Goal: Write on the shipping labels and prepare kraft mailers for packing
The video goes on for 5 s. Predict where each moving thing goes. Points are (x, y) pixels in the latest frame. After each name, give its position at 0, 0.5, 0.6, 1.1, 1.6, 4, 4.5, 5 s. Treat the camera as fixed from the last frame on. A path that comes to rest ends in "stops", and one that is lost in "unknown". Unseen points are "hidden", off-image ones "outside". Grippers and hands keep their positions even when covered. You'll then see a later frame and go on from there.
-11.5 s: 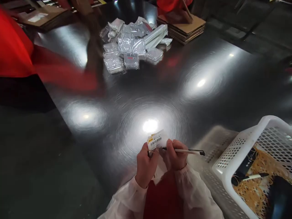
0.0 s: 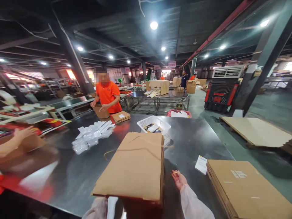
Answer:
yellow packing strap: hidden hidden hidden outside outside (277, 182) (241, 138) (216, 106)

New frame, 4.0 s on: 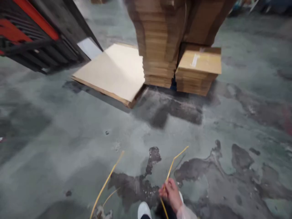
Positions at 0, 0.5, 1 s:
yellow packing strap: (170, 172) outside hidden

